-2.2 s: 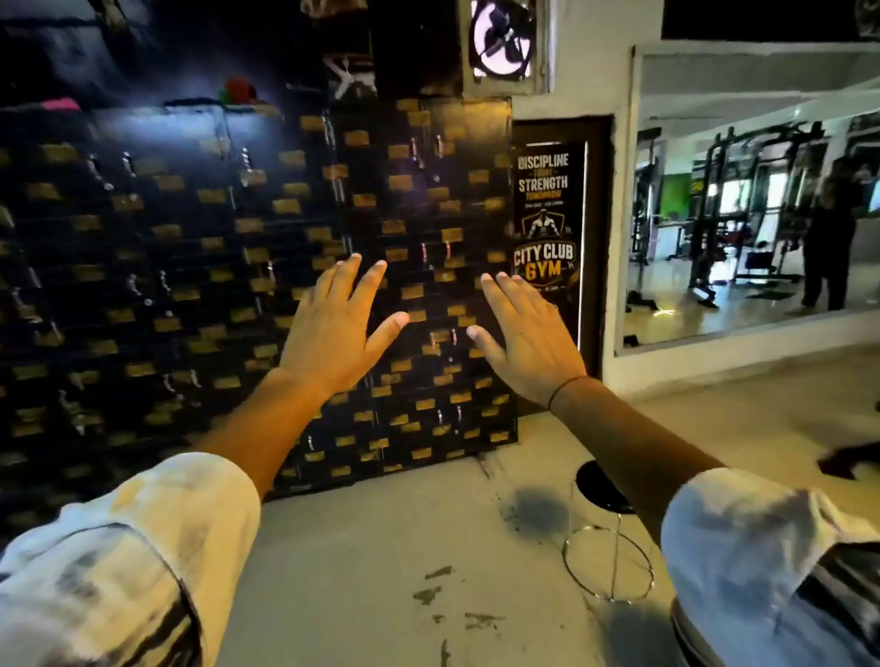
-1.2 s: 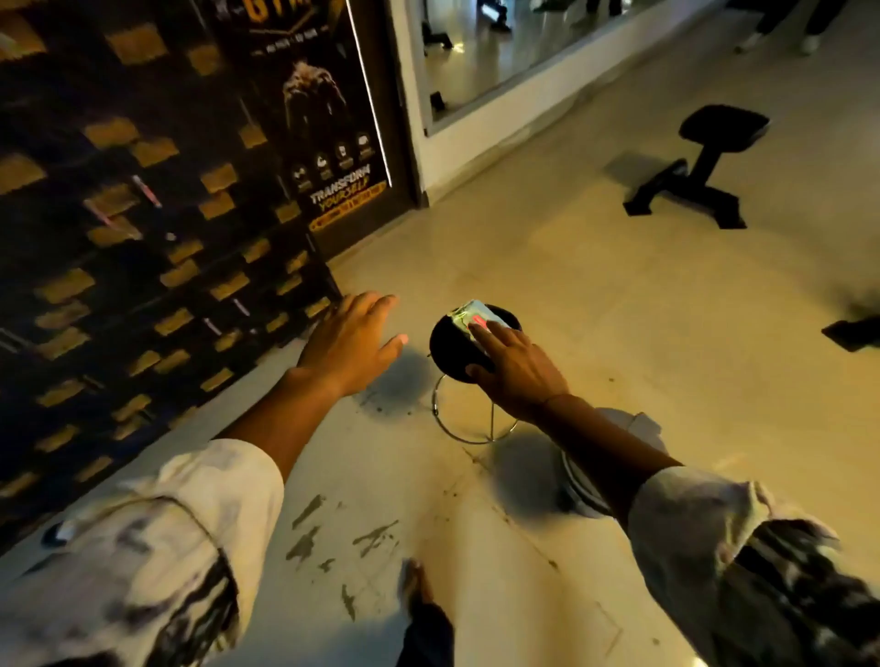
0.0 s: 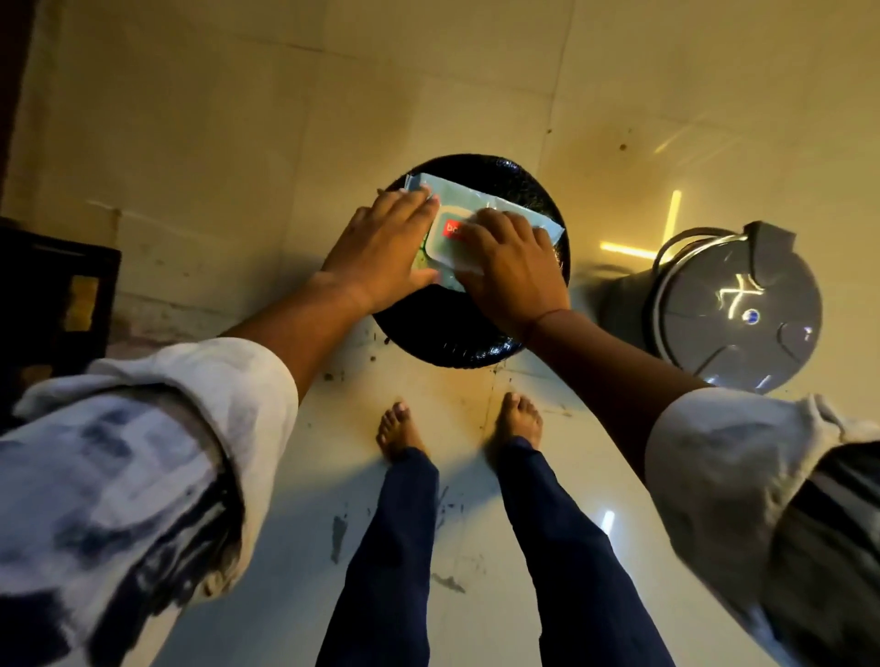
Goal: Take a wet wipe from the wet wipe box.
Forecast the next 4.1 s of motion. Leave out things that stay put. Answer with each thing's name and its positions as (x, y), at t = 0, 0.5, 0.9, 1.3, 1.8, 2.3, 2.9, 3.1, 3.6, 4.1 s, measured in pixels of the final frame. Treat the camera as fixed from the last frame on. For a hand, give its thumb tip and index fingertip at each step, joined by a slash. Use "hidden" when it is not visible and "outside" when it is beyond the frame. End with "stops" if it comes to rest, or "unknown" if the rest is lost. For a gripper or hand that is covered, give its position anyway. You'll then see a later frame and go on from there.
white wet wipe: hidden hidden hidden hidden hidden (460, 236) (468, 224) (469, 231) (501, 210) (530, 206)
left hand: (438, 270)/(431, 189) (440, 263)/(434, 193) (440, 273)/(430, 201) (464, 266)/(447, 192) (457, 271)/(447, 191) (459, 267)/(446, 189) stops
right hand: (456, 273)/(464, 228) (459, 263)/(467, 223) (472, 200)/(477, 221) (506, 192)/(513, 187) (456, 244)/(460, 218) (462, 224)/(477, 216) (461, 236)/(470, 215) (486, 220)/(476, 217) (531, 201)/(519, 192) (543, 165)/(532, 160)

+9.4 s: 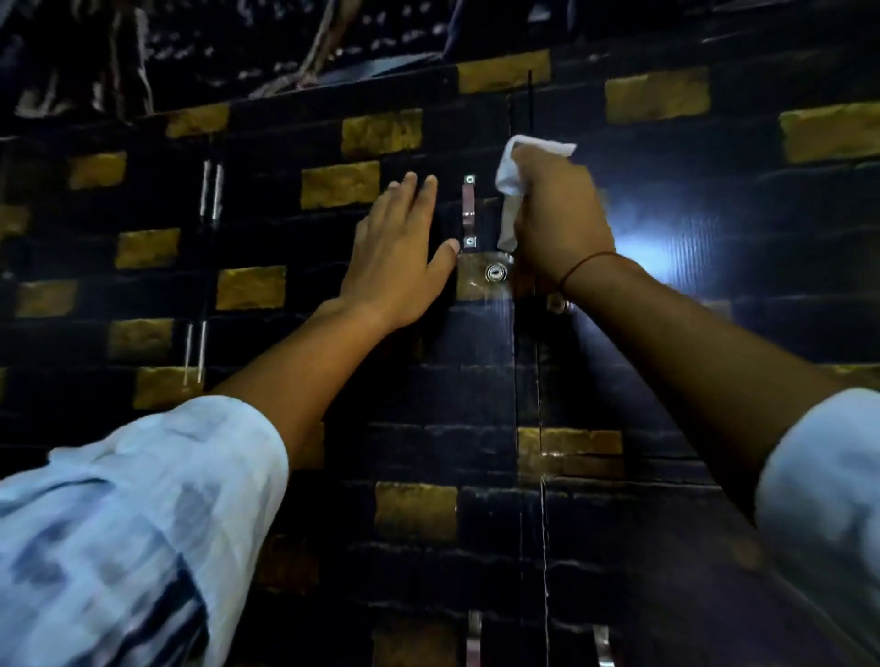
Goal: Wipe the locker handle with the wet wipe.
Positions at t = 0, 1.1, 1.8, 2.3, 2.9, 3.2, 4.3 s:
white wet wipe: (516, 176) (471, 211) (467, 245) (487, 198) (465, 186) (461, 214) (582, 152)
left hand: (451, 238)/(425, 175) (432, 246)/(415, 191) (430, 251)/(416, 197) (432, 252)/(417, 198) (439, 245)/(418, 181) (439, 251)/(417, 191) (509, 224)/(492, 151)
right hand: (536, 192)/(510, 179) (469, 197)/(463, 197) (463, 231)/(467, 217) (500, 184)/(483, 190) (465, 215)/(455, 198) (468, 266)/(464, 245) (576, 168)/(573, 184)

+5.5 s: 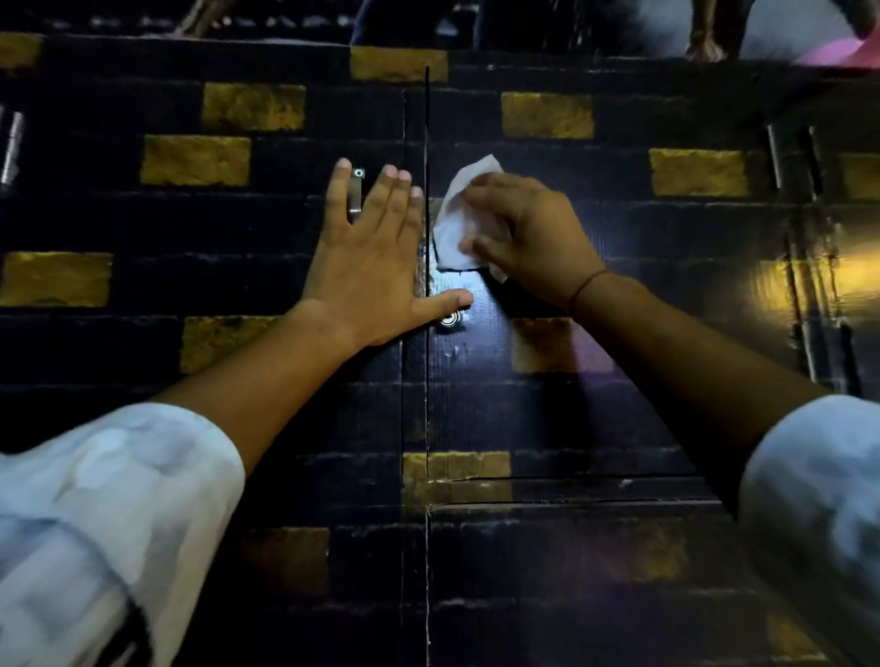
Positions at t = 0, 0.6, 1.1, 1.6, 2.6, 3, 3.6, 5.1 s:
white wet wipe: (462, 217) (479, 210) (466, 178) (476, 233) (470, 222) (490, 318) (460, 556) outside
left hand: (472, 288)/(406, 184) (472, 294)/(413, 178) (475, 294)/(422, 178) (466, 298)/(428, 192) (447, 313)/(413, 214) (427, 344)/(394, 251) (376, 524)/(364, 437) outside/(255, 647)
right hand: (465, 239)/(459, 201) (476, 195)/(482, 198) (459, 165)/(478, 178) (481, 240)/(486, 226) (476, 238)/(469, 238) (495, 302)/(503, 305) (486, 549)/(450, 540) outside

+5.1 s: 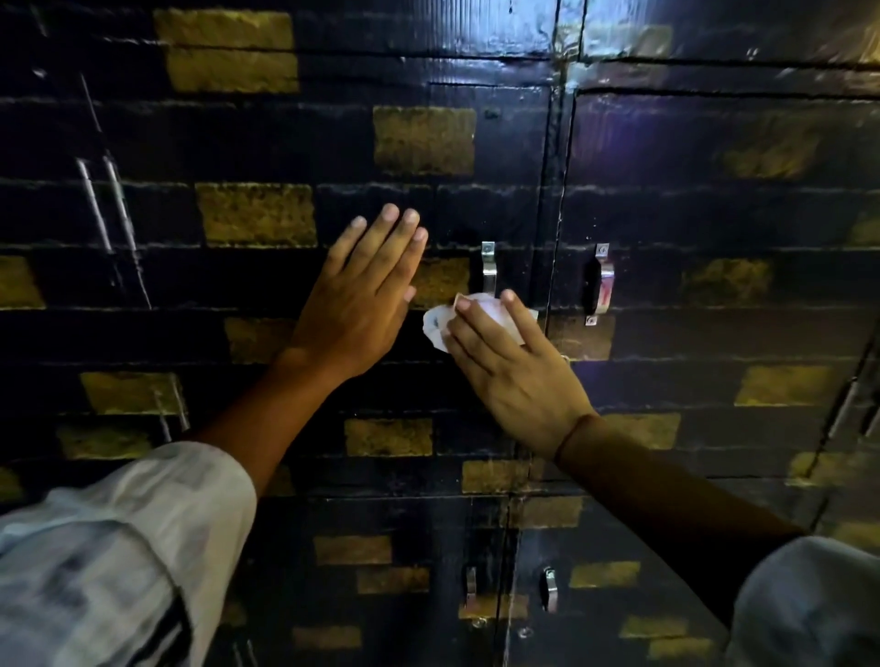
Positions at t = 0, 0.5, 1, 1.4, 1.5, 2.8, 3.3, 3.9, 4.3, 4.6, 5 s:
white wet wipe: (467, 319) (476, 256) (481, 278) (483, 294) (477, 316) (499, 289) (499, 294) (609, 254) (625, 255) (631, 257) (603, 308)
left hand: (404, 276)/(410, 220) (402, 264)/(419, 213) (407, 268)/(418, 218) (407, 274)/(417, 220) (408, 274)/(418, 220) (434, 286)/(438, 217) (442, 268)/(459, 213) (570, 285)/(556, 201) (565, 295)/(561, 217) (557, 300)/(559, 222) (550, 308)/(556, 233)
right hand: (477, 362)/(456, 319) (482, 301)/(471, 256) (492, 309)/(486, 285) (483, 313)/(483, 300) (480, 331)/(480, 318) (509, 306)/(502, 300) (510, 301)/(504, 294) (616, 275)/(605, 252) (634, 278)/(622, 263) (636, 281)/(630, 271) (609, 325)/(604, 309)

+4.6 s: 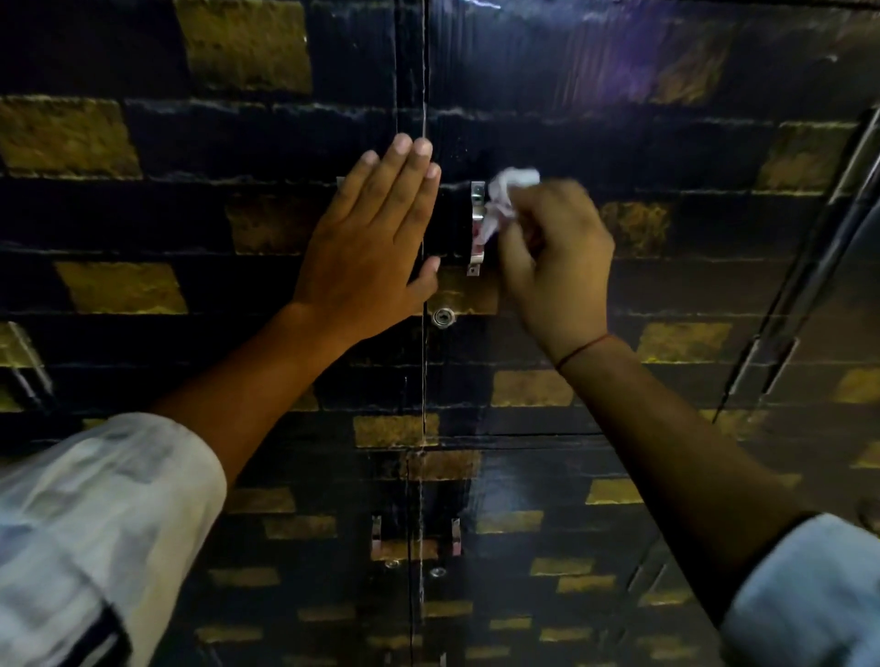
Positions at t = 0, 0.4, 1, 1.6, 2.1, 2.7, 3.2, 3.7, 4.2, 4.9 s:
white wet wipe: (505, 197) (477, 256) (462, 226) (485, 295) (505, 262) (474, 287) (400, 374) (389, 506) (372, 542) (375, 547)
left hand: (433, 246)/(427, 153) (426, 254)/(423, 166) (425, 252)/(417, 169) (424, 260)/(418, 176) (424, 266)/(419, 180) (399, 287)/(403, 208) (373, 378)/(363, 330) (356, 506)/(359, 474) (348, 528)/(330, 498) (346, 533)/(327, 501)
right hand: (509, 225)/(504, 213) (481, 275)/(480, 256) (459, 257)/(467, 219) (497, 308)/(499, 273) (511, 265)/(517, 259) (466, 294)/(483, 305) (407, 384)/(410, 375) (392, 516)/(393, 500) (374, 542)/(378, 540) (378, 547)/(385, 554)

